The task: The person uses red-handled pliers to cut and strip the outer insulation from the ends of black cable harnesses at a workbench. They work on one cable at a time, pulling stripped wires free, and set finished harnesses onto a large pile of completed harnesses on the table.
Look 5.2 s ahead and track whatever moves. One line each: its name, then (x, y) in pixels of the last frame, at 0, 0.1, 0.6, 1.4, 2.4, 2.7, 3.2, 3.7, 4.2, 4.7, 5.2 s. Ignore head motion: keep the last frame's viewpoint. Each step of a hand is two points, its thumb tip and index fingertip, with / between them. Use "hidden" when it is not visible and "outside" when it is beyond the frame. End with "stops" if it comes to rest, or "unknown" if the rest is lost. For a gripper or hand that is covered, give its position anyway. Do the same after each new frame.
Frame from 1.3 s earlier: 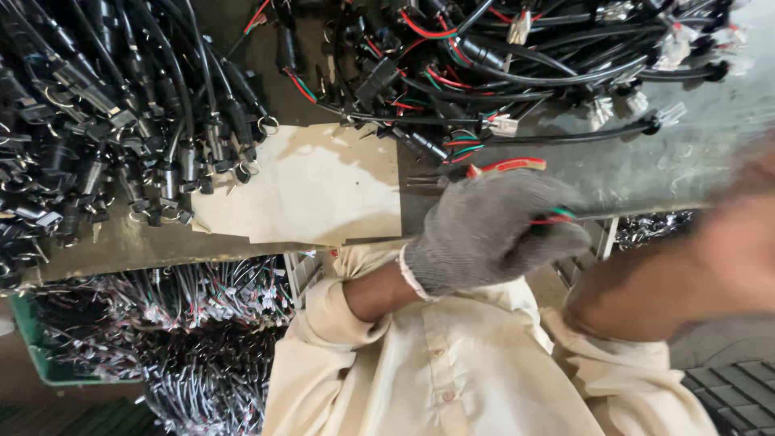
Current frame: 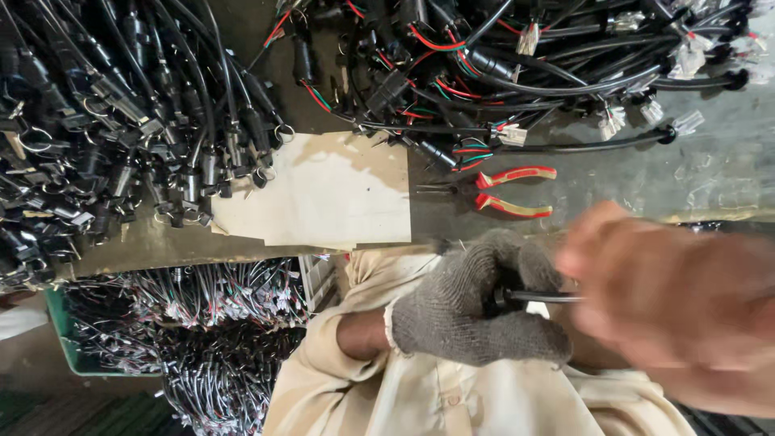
red-handled pliers: (487, 191) (487, 191) (487, 191) (487, 191) (487, 191) (487, 191) (487, 191) (487, 191) (484, 192) (519, 223) (497, 219)
black cable harness with key switch: (545, 297) (562, 301) (471, 237) (330, 234) (323, 203) (329, 171) (337, 185) (319, 236) (398, 112) (543, 147) (543, 165)
left hand: (536, 347)/(535, 289) (549, 345)/(542, 290) (433, 230)/(480, 254) (452, 238)/(434, 214) (452, 235)/(450, 214) (449, 224)/(443, 197) (459, 254)/(466, 215) (454, 283)/(466, 260) (430, 209)/(438, 183) (457, 254)/(473, 209) (466, 291)/(470, 211)
right hand: (675, 331)/(630, 345) (708, 361)/(678, 370) (678, 181)/(657, 139) (468, 226)/(467, 188) (460, 236)/(459, 201) (460, 228)/(449, 201) (459, 241)/(438, 234) (460, 281)/(419, 242) (452, 239)/(491, 181) (494, 223)/(501, 202) (455, 218)/(490, 202)

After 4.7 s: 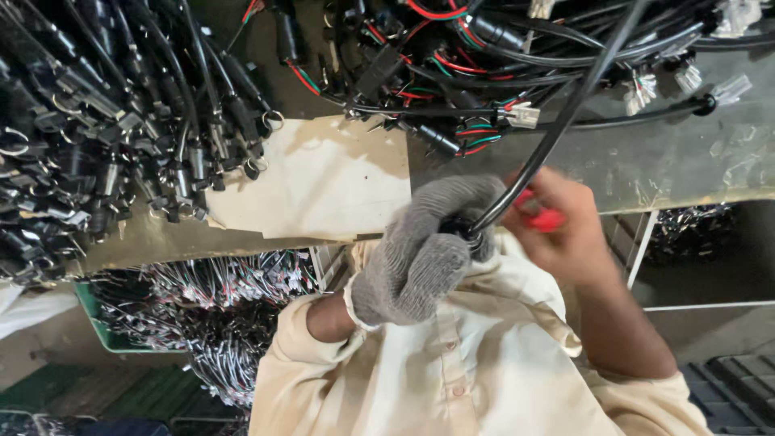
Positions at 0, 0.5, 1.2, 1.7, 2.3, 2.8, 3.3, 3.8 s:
red-handled pliers: (530, 210) (506, 207) (502, 213) (500, 220) (490, 202) (510, 176) stops
black cable harness with key switch: (559, 127) (559, 149) (552, 115) (589, 191) (554, 112) hidden hidden hidden
black cable harness with key switch: hidden hidden hidden hidden hidden hidden (501, 142) (395, 226)
left hand: (462, 250)/(479, 198) (472, 288)/(475, 203) (440, 233)/(446, 179) (476, 281)/(486, 202) (439, 221)/(418, 152) (371, 156)/(337, 89) (441, 260)/(480, 236) (444, 203)/(468, 185)
right hand: (504, 207)/(512, 184) (461, 204)/(499, 185) (487, 218)/(508, 199) (459, 217)/(487, 197) (478, 201)/(493, 177) outside (500, 138)/(515, 86) (427, 299)/(393, 243)

